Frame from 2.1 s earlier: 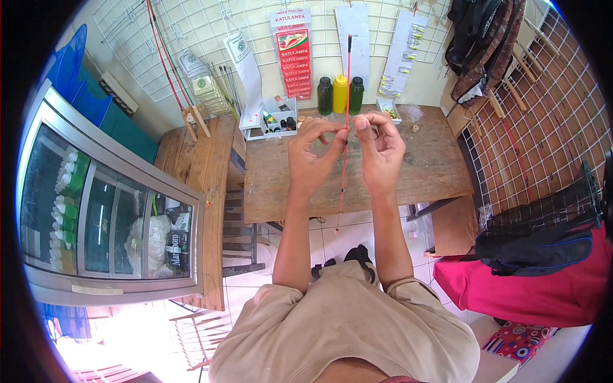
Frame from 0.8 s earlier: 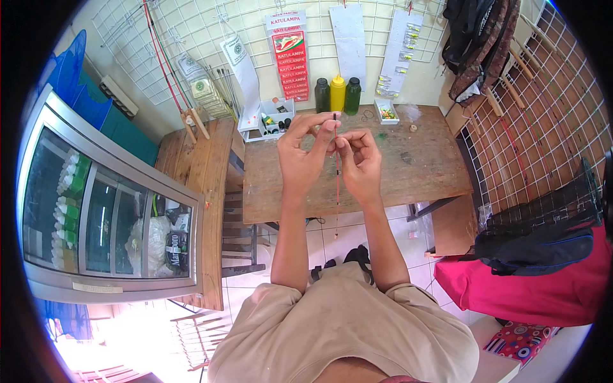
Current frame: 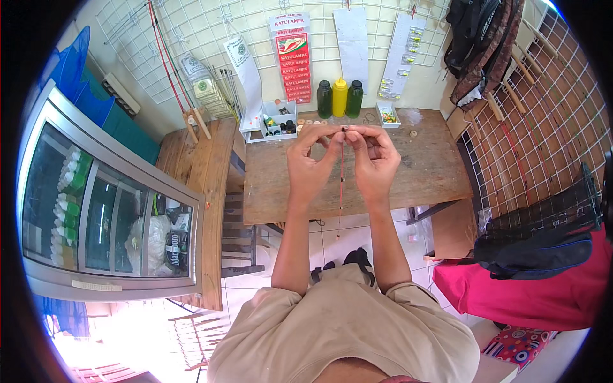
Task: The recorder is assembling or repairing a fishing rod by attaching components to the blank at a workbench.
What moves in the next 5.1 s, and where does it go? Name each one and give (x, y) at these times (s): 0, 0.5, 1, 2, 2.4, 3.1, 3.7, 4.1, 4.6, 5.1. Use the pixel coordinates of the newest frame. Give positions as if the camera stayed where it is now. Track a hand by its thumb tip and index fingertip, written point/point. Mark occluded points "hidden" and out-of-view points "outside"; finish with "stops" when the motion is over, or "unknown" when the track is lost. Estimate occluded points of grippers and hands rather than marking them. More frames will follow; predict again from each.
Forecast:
thin clear fishing line: hidden hidden hidden hidden (343, 130) (347, 133) hidden hidden hidden (350, 115)

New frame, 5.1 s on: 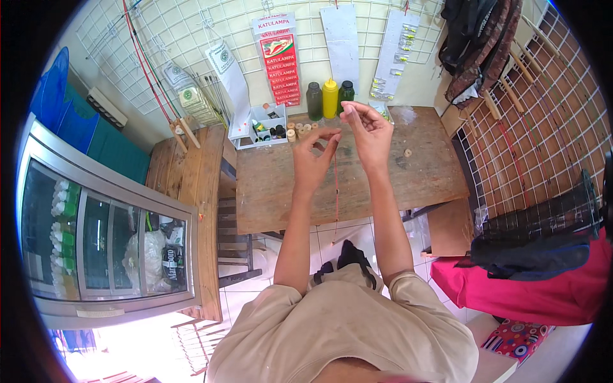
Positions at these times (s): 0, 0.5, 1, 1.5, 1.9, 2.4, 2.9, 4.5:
thin red rod section with black end: (337, 190) (341, 175) (344, 172) (346, 179) (350, 184) (349, 183) (343, 181) (341, 177)
thin clear fishing line: (341, 124) (350, 105) (348, 112) hidden hidden hidden hidden hidden
left hand: (338, 136)/(336, 130) (344, 128)/(344, 124) (345, 128)/(344, 124) (350, 140)/(348, 130) (356, 154)/(357, 148) (340, 123)/(331, 113) (330, 122)/(329, 120) (328, 124)/(323, 127)
right hand: (349, 107)/(345, 103) (356, 79)/(353, 77) (351, 96)/(348, 94) (345, 94)/(343, 91) (350, 101)/(347, 97) (347, 110)/(347, 101) (350, 116)/(353, 105) (333, 164)/(326, 155)

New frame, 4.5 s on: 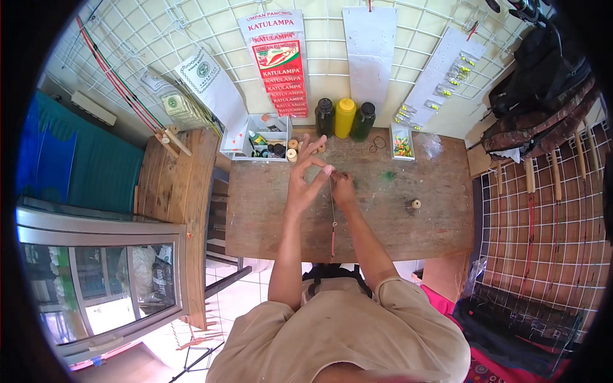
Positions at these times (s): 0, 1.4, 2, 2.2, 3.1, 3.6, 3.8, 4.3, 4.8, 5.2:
thin red rod section with black end: (333, 239) hidden hidden (343, 304) (333, 279) (320, 288) (316, 288) (307, 288) (310, 287) (312, 286)
small red bead: hidden hidden hidden hidden hidden (366, 180) (365, 180) (356, 185) (348, 193) (350, 198)
thin clear fishing line: hidden (350, 194) (388, 214) hidden hidden hidden hidden hidden hidden (341, 197)
left hand: (331, 169)/(325, 171) (340, 206)/(340, 200) (362, 242)/(360, 237) (367, 246)/(366, 241) (343, 208)/(340, 202) (348, 206)/(344, 201) (338, 201)/(334, 194) (327, 200)/(324, 192) (320, 196)/(318, 188) (332, 202)/(331, 195)
right hand: (337, 185)/(331, 173) (356, 192)/(374, 174) (400, 200)/(408, 195) (396, 204)/(404, 203) (372, 194)/(377, 193) (367, 191)/(375, 185) (365, 191)/(373, 182) (359, 197)/(366, 184) (347, 205)/(356, 190) (353, 208)/(363, 192)

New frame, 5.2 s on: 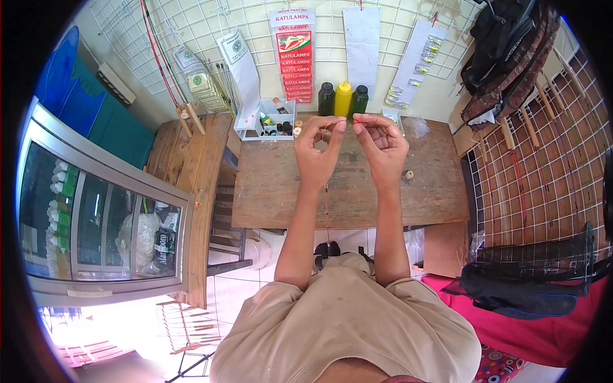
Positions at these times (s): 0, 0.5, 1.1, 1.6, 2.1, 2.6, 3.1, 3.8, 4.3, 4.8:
small red bead: (355, 121) (356, 121) (351, 122) (351, 124) (348, 123) (346, 123) (341, 119) (340, 114) stops
left hand: (342, 125)/(341, 121) (341, 125)/(340, 121) (347, 128)/(345, 114) (347, 130)/(345, 122) (344, 129)/(341, 120) (341, 130)/(342, 122) (342, 125)/(340, 116) (337, 119)/(333, 111) stops
right hand: (358, 129)/(364, 116) (357, 129)/(365, 114) (357, 128)/(365, 113) (357, 129)/(355, 120) (346, 130)/(345, 114) (359, 123)/(361, 114) (362, 123)/(365, 113) (365, 118)/(367, 109) (358, 124)/(359, 116) (350, 122)/(352, 105)

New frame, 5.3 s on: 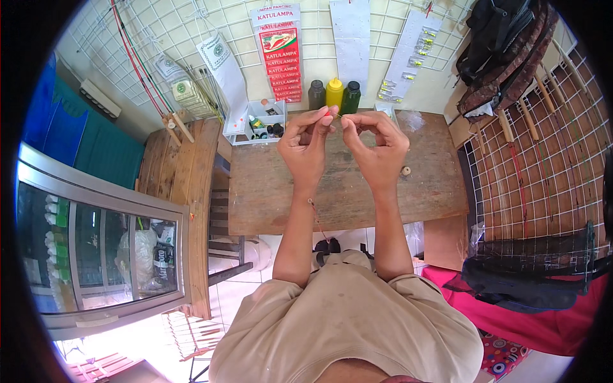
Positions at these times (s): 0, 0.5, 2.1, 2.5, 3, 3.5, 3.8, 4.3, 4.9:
thin red rod section with black end: (318, 221) (320, 219) hidden (334, 215) (333, 213) (325, 217) (318, 219) (322, 208) (319, 215)
small red bead: (329, 113) (333, 112) hidden (348, 112) hidden hidden hidden hidden hidden
thin clear fishing line: (339, 117) hidden hidden hidden hidden hidden (353, 108) (341, 105) (343, 124)
right hand: (347, 123)/(351, 117) (346, 123)/(350, 118) (361, 120)/(365, 114) (360, 118)/(362, 110) (358, 121)/(360, 108) (356, 114)/(357, 103) (375, 98)/(373, 99) (392, 99)/(387, 101) (380, 113)/(378, 112)

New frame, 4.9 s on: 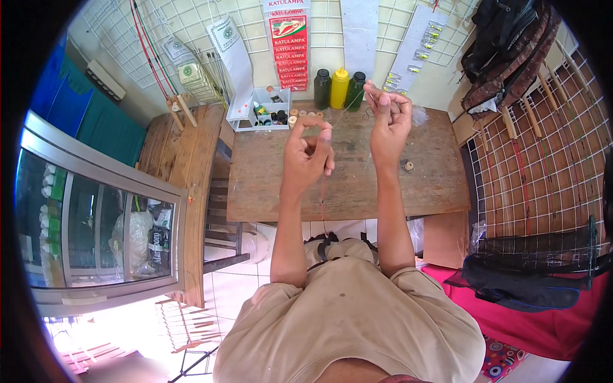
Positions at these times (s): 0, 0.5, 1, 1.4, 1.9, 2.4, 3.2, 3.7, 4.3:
thin red rod section with black end: (322, 196) (332, 188) (340, 186) (349, 183) (351, 179) (347, 177) (333, 172) stops
thin clear fishing line: (349, 105) (342, 119) (358, 129) (360, 121) (363, 112) (358, 109) (342, 107) (349, 107) (345, 104)
left hand: (331, 133)/(327, 128) (336, 118)/(331, 114) (351, 116)/(347, 111) (358, 117)/(354, 110) (358, 115)/(355, 111) (351, 114)/(349, 110) (336, 111)/(334, 108) (330, 109)/(328, 105) (326, 108)/(324, 105)
right hand: (386, 96)/(384, 96) (353, 124)/(354, 115) (368, 135)/(366, 131) (363, 128)/(362, 125) (365, 121)/(368, 121) (365, 116)/(364, 103) (350, 112)/(349, 101) (372, 105)/(372, 103) (365, 111)/(365, 104)

